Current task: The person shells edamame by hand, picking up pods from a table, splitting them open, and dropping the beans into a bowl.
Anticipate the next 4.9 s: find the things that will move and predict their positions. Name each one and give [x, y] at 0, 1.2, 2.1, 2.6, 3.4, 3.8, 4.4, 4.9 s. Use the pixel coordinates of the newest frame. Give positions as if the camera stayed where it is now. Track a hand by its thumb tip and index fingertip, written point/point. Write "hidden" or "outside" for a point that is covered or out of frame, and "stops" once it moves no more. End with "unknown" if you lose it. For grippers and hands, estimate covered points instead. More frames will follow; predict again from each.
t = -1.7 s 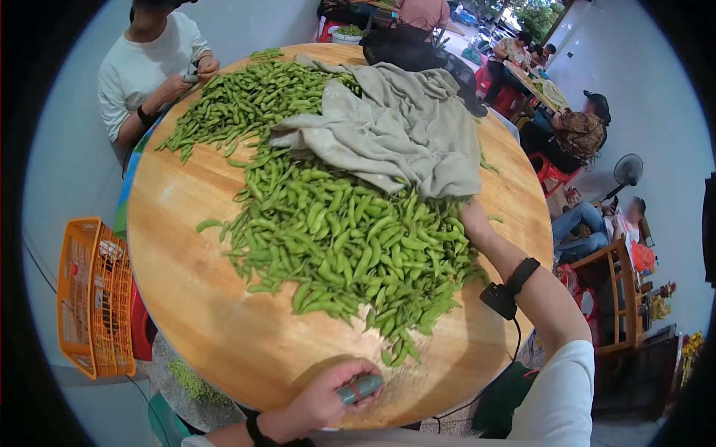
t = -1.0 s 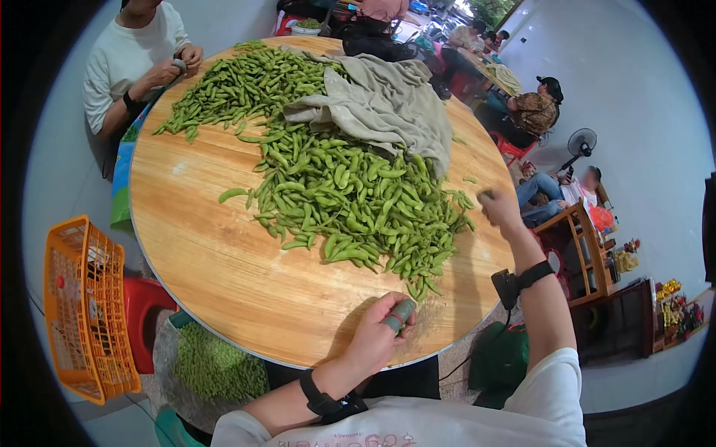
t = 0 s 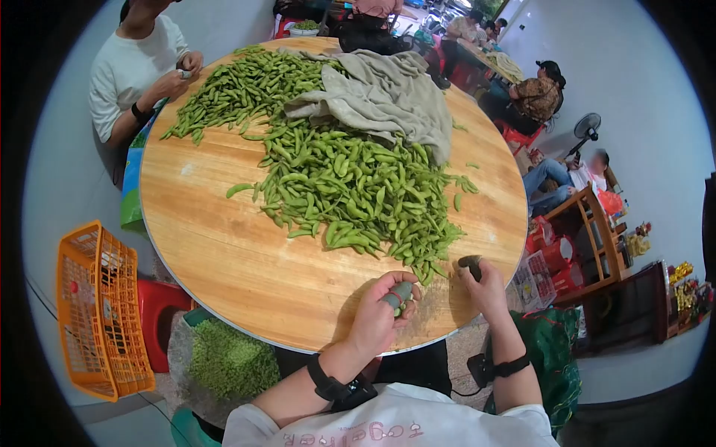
green edamame pod: hidden [451, 289] [426, 290] [431, 291] hidden hidden hidden hidden
green edamame pod: hidden hidden hidden hidden hidden [452, 318] [456, 331] [466, 309]
handful of shelled beans: [399, 307] hidden [417, 301] [420, 303] [429, 306] [420, 299] [417, 312] hidden
left hand: [406, 288]/[415, 281] [443, 283]/[441, 277] [437, 300]/[435, 287] [438, 300]/[438, 272] [449, 309]/[447, 269] [438, 303]/[441, 292] [432, 324]/[440, 313] [415, 298]/[420, 293]
right hand: [461, 270]/[464, 261] [467, 290]/[462, 307] [440, 302]/[439, 308] [445, 284]/[441, 289] [435, 285]/[428, 281] [443, 283]/[440, 273] [456, 304]/[457, 295] [431, 282]/[448, 281]

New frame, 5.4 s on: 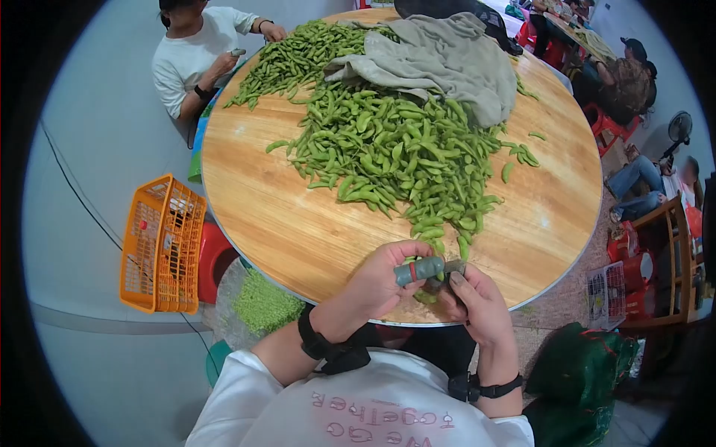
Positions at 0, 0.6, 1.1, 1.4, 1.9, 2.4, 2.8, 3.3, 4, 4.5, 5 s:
green edamame pod: [440, 274] [419, 290] [409, 259] [409, 253] [397, 276] hidden hidden hidden hidden hidden hidden
green edamame pod: hidden hidden hidden hidden hidden hidden hidden [427, 257] [446, 272] [415, 290] [401, 253]
handful of shelled beans: hidden hidden [385, 257] [388, 264] [377, 262] hidden hidden hidden [404, 270] [297, 230] hidden
left hand: [433, 269]/[444, 255] [414, 280]/[421, 278] [403, 265]/[415, 253] [405, 266]/[412, 232] [390, 274]/[397, 259] [401, 261]/[409, 240] [420, 283]/[439, 264] [407, 248]/[412, 243] [425, 281]/[431, 268] [304, 226]/[314, 209] [199, 287]/[192, 269]
right hand: [453, 272]/[444, 284] [433, 291]/[434, 309] [426, 269]/[422, 275] [410, 261]/[412, 252] [414, 256]/[411, 266] [445, 263]/[451, 251] [445, 277]/[449, 281] [437, 267]/[427, 282] [434, 279]/[429, 281] [437, 301]/[438, 296] [435, 257]/[446, 252]

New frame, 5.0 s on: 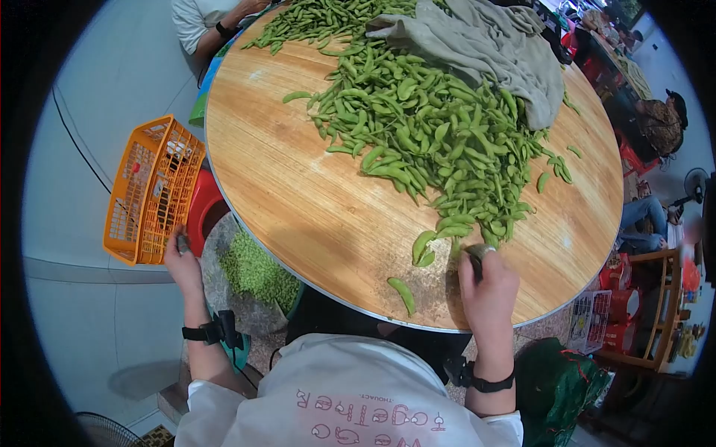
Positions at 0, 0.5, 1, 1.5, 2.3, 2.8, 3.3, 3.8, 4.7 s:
green edamame pod: [455, 250] [439, 276] [431, 289] [442, 281] [449, 280] [445, 322] [447, 323] hidden hidden
green edamame pod: hidden hidden hidden hidden hidden [445, 247] [460, 256] [461, 267] [438, 260]
left hand: [184, 245]/[179, 224] [415, 329]/[445, 308] [439, 274]/[437, 270] [439, 267]/[437, 269] [450, 295]/[448, 283] [410, 325]/[447, 317] [434, 261]/[447, 245] [448, 261]/[464, 257] [440, 276]/[445, 269]
right hand: [460, 259]/[473, 256] [453, 272]/[466, 261] [461, 291]/[446, 305] [463, 285]/[446, 301] [456, 292]/[452, 299] [460, 253]/[468, 244] [472, 258]/[466, 258] [473, 262]/[458, 274] [448, 282]/[442, 288]

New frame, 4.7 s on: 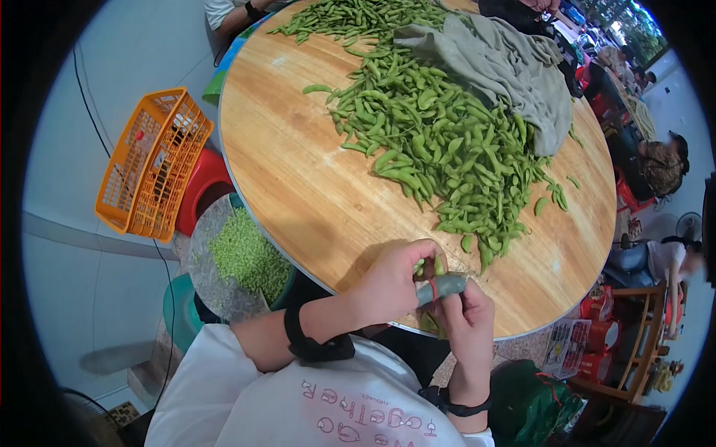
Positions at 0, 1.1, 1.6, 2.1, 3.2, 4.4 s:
green edamame pod: hidden [442, 278] [444, 295] [447, 276] hidden hidden
green edamame pod: hidden hidden hidden hidden [431, 277] [441, 262]
left hand: [438, 281]/[444, 275] [436, 271]/[448, 260] [440, 285]/[445, 278] [441, 286]/[445, 276] [433, 261]/[440, 258] [442, 280]/[448, 263]
right hand: [445, 288]/[438, 293] [453, 278]/[447, 277] [452, 289]/[442, 301] [454, 287]/[446, 285] [451, 283]/[433, 296] [458, 281]/[447, 285]

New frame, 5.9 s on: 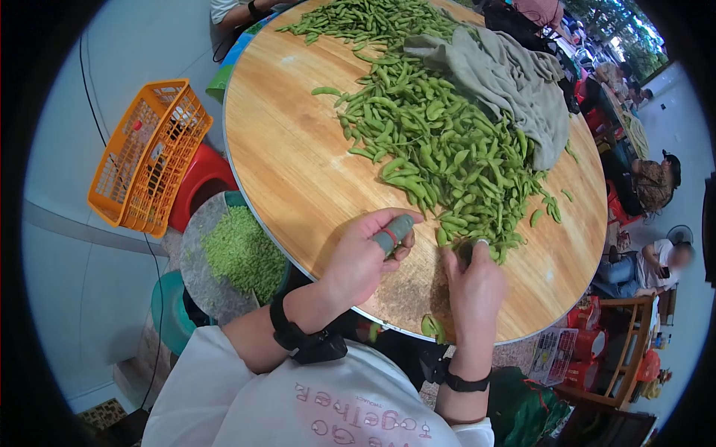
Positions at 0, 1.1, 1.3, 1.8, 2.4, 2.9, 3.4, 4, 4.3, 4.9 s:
green edamame pod: [465, 246] [445, 298] [446, 289] [439, 284] [439, 287] [454, 306] [454, 306] hidden hidden hidden
handful of shelled beans: hidden [423, 276] [417, 270] [412, 267] [401, 259] [393, 253] [396, 257] [401, 262] [403, 264] [407, 257]
left hand: [407, 226]/[420, 222] [433, 294]/[449, 278] [439, 284]/[443, 271] [434, 276]/[443, 266] [431, 279]/[439, 275] [410, 258]/[424, 245] [414, 305]/[433, 303] [406, 283]/[432, 264] [420, 277]/[431, 264] [430, 272]/[434, 268]
right hand: [450, 255]/[469, 263] [452, 300]/[446, 300] [451, 297]/[441, 299] [456, 294]/[438, 307] [448, 288]/[434, 291] [462, 245]/[458, 247] [457, 262]/[458, 253] [438, 273]/[442, 272] [472, 269]/[454, 272] [447, 284]/[431, 292]

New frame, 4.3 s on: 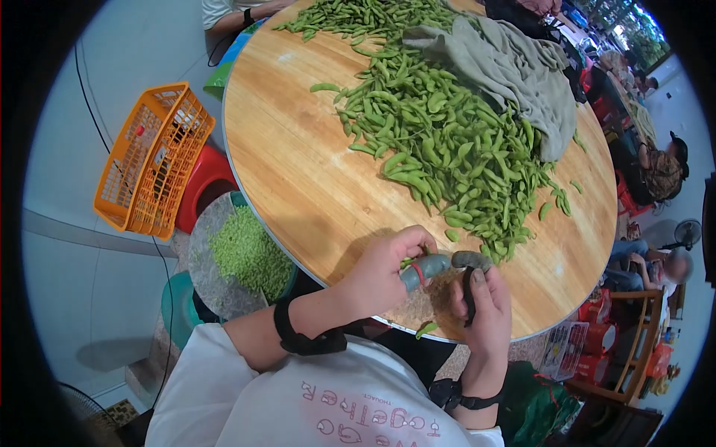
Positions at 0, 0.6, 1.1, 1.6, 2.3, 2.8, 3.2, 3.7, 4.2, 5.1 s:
green edamame pod: hidden hidden hidden [449, 235] [427, 294] [427, 307] [383, 336] hidden hidden hidden
green edamame pod: hidden hidden hidden hidden hidden hidden [443, 304] [452, 325] [452, 325] hidden
green edamame pod: hidden hidden hidden hidden [487, 258] [487, 258] [487, 258] [487, 258] [474, 274] [445, 307]
handful of shelled beans: [406, 263] [411, 255] [416, 269] [413, 266] [407, 261] [419, 276] [419, 266] [418, 254] hidden hidden
left hand: [424, 276]/[435, 262] [434, 270]/[438, 266] [444, 289]/[443, 285] [409, 279]/[439, 272] [432, 276]/[436, 270] [442, 295]/[449, 290] [441, 297]/[450, 290] [438, 266]/[448, 258] [438, 299]/[460, 286] [441, 295]/[447, 300]
right hand: [477, 267]/[459, 270] [452, 283]/[435, 291] [448, 287]/[436, 286] [459, 242]/[465, 244] [463, 292]/[446, 306] [452, 298]/[443, 305] [458, 304]/[445, 303] [487, 275]/[491, 278] [460, 297]/[464, 290] [463, 304]/[448, 303]

